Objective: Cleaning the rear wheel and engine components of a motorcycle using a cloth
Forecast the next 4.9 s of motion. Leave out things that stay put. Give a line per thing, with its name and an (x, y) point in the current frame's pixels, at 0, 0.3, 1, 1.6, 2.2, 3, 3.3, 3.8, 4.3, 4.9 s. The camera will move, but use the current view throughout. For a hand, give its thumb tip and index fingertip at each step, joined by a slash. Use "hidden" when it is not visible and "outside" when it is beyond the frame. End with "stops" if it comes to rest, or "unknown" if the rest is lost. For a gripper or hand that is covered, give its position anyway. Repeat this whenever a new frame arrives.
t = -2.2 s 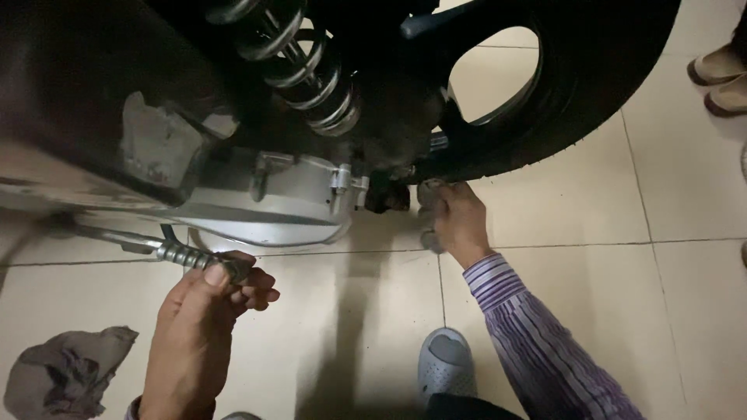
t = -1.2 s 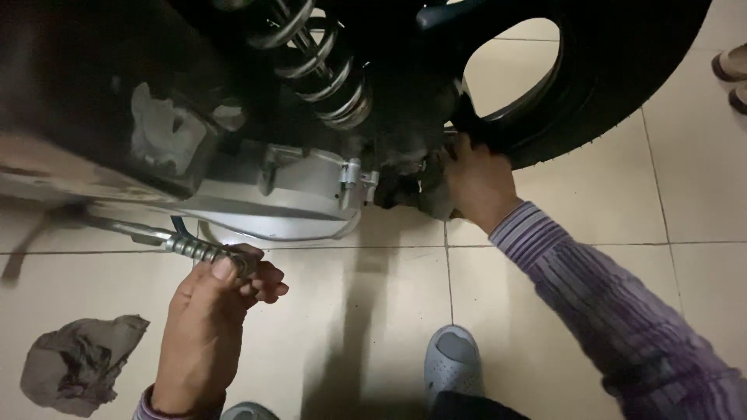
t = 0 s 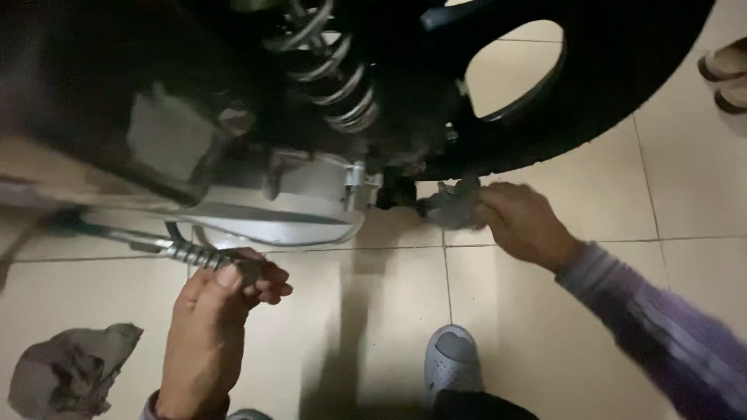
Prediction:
grey wiping cloth: (453, 204) (449, 254) (440, 193) (444, 146) (445, 144) (436, 161) (440, 165) (425, 215) (470, 193) (461, 175)
black motorcycle rear wheel: (535, 75) (535, 75) (535, 75) (535, 75) (535, 75) (535, 75) (535, 75) (535, 75) (504, 98) (507, 117)
left hand: (237, 267)/(264, 272) (334, 326)/(332, 266) (352, 306)/(351, 286) (354, 310)/(356, 301) (351, 312)/(352, 302) (345, 309)/(348, 300) stops
right hand: (491, 209)/(480, 211) (468, 263)/(462, 242) (438, 206)/(443, 203) (436, 162)/(444, 153) (434, 161)/(449, 128) (436, 181)/(451, 166) (432, 188)/(430, 177) (431, 215)/(435, 209) (489, 171)/(487, 169) (454, 186)/(465, 186)

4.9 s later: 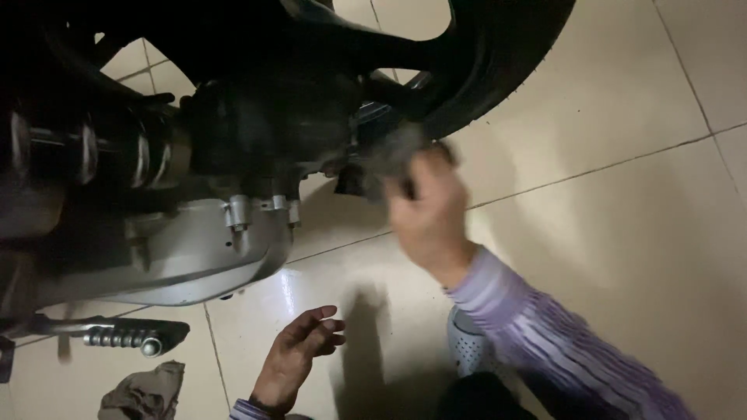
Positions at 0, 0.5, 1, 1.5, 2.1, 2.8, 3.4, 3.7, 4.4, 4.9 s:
grey wiping cloth: (394, 157) (348, 215) (344, 206) (350, 232) (318, 220) (321, 222) (312, 223) (329, 216) (317, 215) (362, 259)
left hand: (329, 325)/(337, 312) (327, 331)/(336, 319) (329, 327)/(338, 318) (327, 328)/(337, 319) (325, 332)/(335, 322) (329, 330)/(340, 322) (328, 332)/(337, 322) (326, 332)/(336, 323) (327, 330)/(338, 322) (331, 326)/(328, 299)
right hand: (390, 172)/(402, 169) (361, 217)/(349, 199) (351, 189)/(345, 171) (360, 233)/(352, 227) (311, 188)/(306, 178) (328, 208)/(317, 186) (343, 236)/(311, 211) (337, 198)/(326, 179) (340, 218)/(324, 192) (366, 239)/(351, 230)

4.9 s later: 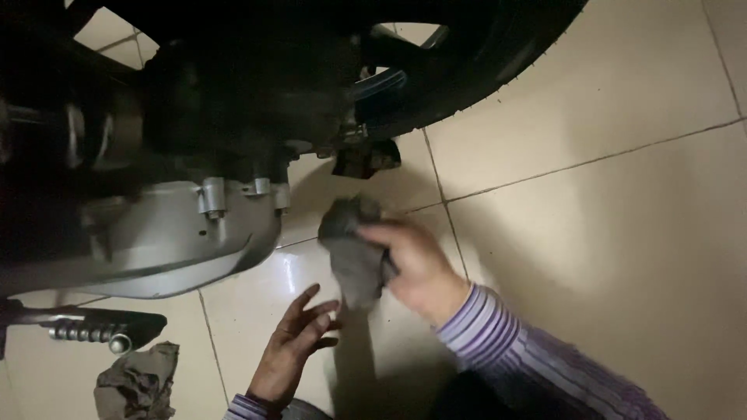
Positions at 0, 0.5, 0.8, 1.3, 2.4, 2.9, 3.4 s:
grey wiping cloth: (356, 249) (329, 302) (343, 263) (326, 212) (352, 301) (318, 302) (314, 201)
small oily black tray: (366, 159) (366, 159) (366, 159) (366, 159) (338, 368) (356, 355) (356, 331)
left hand: (324, 317)/(322, 288) (314, 316)/(321, 299) (325, 318)/(332, 302) (314, 316)/(330, 304) (329, 326)/(343, 313) (307, 323)/(336, 299) (312, 321)/(333, 303)
right hand: (361, 228)/(345, 218) (337, 336)/(329, 281) (347, 261)/(334, 242) (344, 218)/(333, 204) (352, 299)/(348, 281) (344, 318)/(327, 299) (344, 219)/(316, 191)

